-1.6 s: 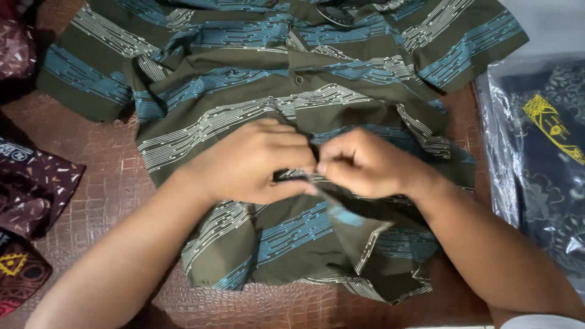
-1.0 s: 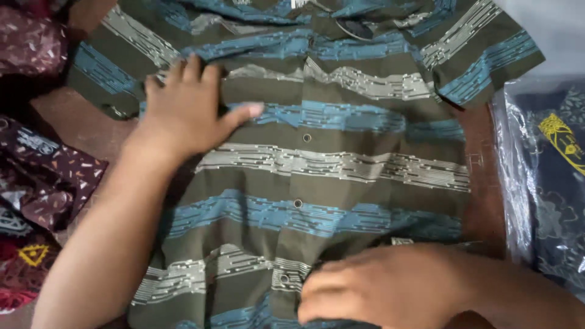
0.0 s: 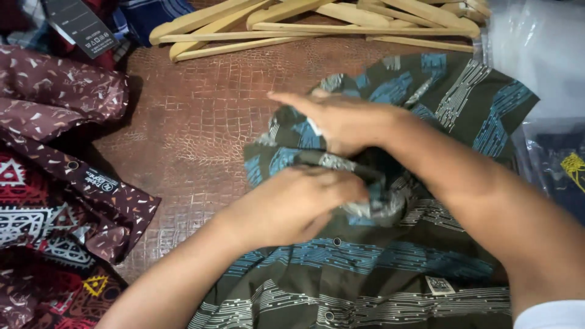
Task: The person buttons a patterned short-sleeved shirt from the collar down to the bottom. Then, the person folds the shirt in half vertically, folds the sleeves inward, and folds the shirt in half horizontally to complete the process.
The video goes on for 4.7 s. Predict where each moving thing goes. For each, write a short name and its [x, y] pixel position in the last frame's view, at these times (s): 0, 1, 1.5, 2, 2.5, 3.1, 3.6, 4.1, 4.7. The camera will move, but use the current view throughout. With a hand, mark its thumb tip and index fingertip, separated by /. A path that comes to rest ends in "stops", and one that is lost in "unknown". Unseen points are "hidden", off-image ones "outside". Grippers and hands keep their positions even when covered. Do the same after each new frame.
olive shirt with blue and white stripes: [375, 233] [459, 170] [321, 69] [300, 32] [280, 103] [271, 108] [294, 160] [295, 179] [350, 183]
left hand: [322, 196]/[356, 198] outside/[417, 313] [162, 61]/[158, 1] [134, 70]/[147, 36] [172, 224]/[166, 209] [143, 230]/[149, 209] [158, 307]/[163, 295] [150, 297]/[143, 307] [440, 292]/[457, 238]

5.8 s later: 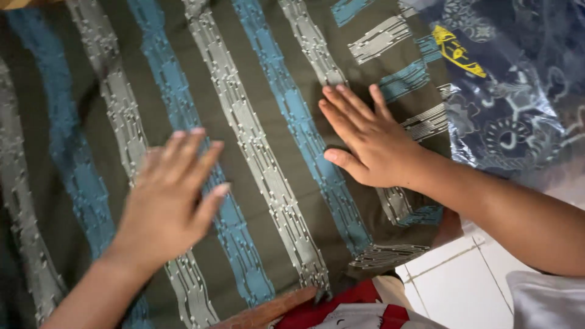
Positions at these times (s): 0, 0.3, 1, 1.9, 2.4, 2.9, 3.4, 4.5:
olive shirt with blue and white stripes: [215, 146] [208, 145] [126, 166] [170, 180] [164, 189] [173, 173] [168, 167] [173, 154]
left hand: [222, 187]/[217, 142] [212, 215]/[201, 171] [2, 285]/outside outside outside outside outside outside
right hand: [330, 151]/[325, 103] [300, 198]/[290, 144] [277, 244]/[276, 201] [24, 222]/outside [13, 222]/outside [51, 118]/[36, 59] [153, 29]/outside outside

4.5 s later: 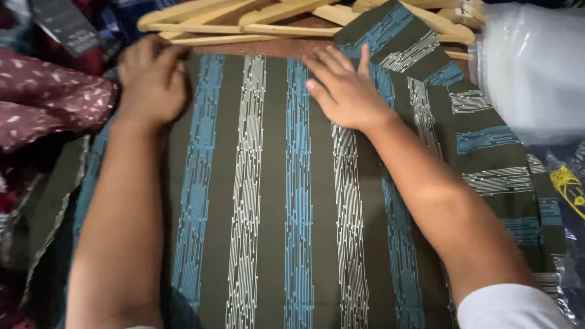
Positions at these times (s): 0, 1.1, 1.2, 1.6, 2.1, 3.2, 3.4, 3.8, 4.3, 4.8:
olive shirt with blue and white stripes: [292, 196] [297, 181] [289, 182] [298, 209] [314, 232] [311, 226] [310, 228] [301, 234] [297, 237] [301, 243]
left hand: [183, 69]/[183, 48] [145, 39]/[144, 26] [129, 43]/[127, 31] [117, 107]/[115, 98] [151, 152]/[162, 142] [259, 136]/[248, 109] [255, 137]/[241, 110] [249, 143]/[234, 114] [174, 129]/[155, 103] [148, 125]/[131, 99]

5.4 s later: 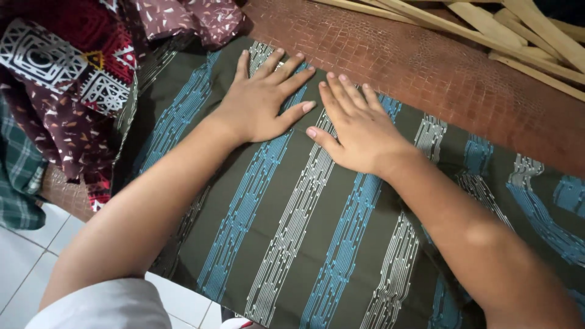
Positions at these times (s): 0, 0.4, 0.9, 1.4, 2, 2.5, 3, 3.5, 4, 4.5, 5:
olive shirt with blue and white stripes: [343, 228] [340, 229] [352, 221] [400, 215] [413, 218] [416, 214] [417, 214] [430, 212] [430, 212] [421, 214] [439, 211]
left hand: [307, 108]/[308, 69] [306, 107]/[306, 68] [308, 102]/[310, 67] [550, 182]/[566, 140] [526, 198]/[556, 140] [499, 268]/[541, 233] [514, 252]/[530, 253] [473, 275]/[542, 226] [523, 184]/[527, 185] [519, 174]/[543, 134] [521, 176]/[545, 154]
right hand: [313, 127]/[325, 84] [350, 126]/[350, 97] [439, 153]/[438, 115] [479, 175]/[476, 167] [510, 178]/[514, 155] [539, 179]/[543, 143] [566, 169]/[580, 142] outside outside/[580, 242] outside [559, 166]/[584, 146]

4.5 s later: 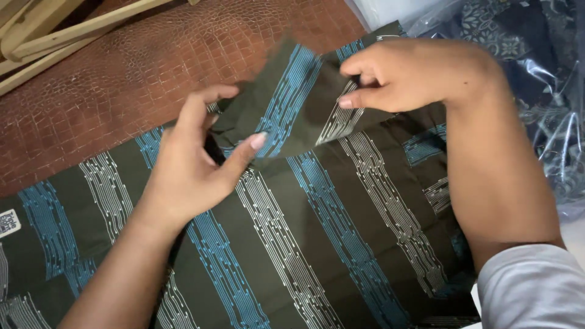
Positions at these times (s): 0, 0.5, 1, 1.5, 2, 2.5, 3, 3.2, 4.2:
olive shirt with blue and white stripes: [224, 251] [224, 247] [221, 247] [219, 254] [221, 253] [216, 256] [210, 257] [197, 277] [156, 320]
left hand: [254, 141]/[232, 92] [255, 144]/[253, 107] [271, 159]/[255, 104] [268, 158]/[257, 104] [265, 158]/[254, 107] [262, 159]/[250, 109] [258, 161]/[251, 116] [286, 244]/[272, 187] outside
right hand: [352, 103]/[364, 96] [275, 103]/[276, 68] [263, 144]/[254, 81] [262, 141]/[254, 83] [320, 86]/[327, 33] [325, 230]/[302, 173] [370, 192]/[386, 131] [300, 216]/[300, 155] [251, 304]/[203, 250]

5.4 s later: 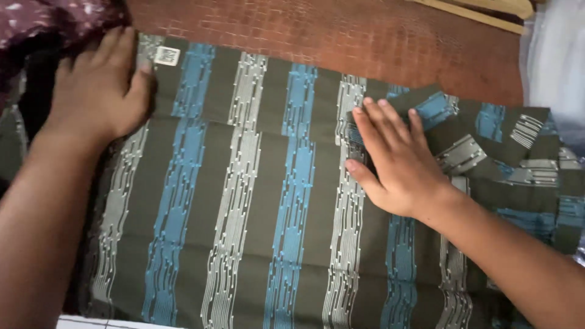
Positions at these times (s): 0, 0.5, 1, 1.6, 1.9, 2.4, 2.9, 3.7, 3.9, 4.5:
olive shirt with blue and white stripes: [292, 196] [299, 190] [287, 202] [300, 189] [313, 182] [318, 149] [309, 158] [295, 167] [315, 160] [370, 196]
left hand: [146, 69]/[126, 28] [265, 179]/[265, 139] [169, 246]/[162, 197] [121, 283]/[121, 267] [45, 241]/[46, 235] [105, 138]/[94, 132] [101, 154]/[86, 121] [161, 201]/[149, 153] [169, 194]/[155, 145] outside
right hand: [352, 164]/[358, 111] [338, 175]/[347, 130] [332, 313]/[311, 263] outside outside [485, 186]/[484, 179] [459, 182]/[461, 167] outside/[299, 270] [338, 323]/[325, 260] outside

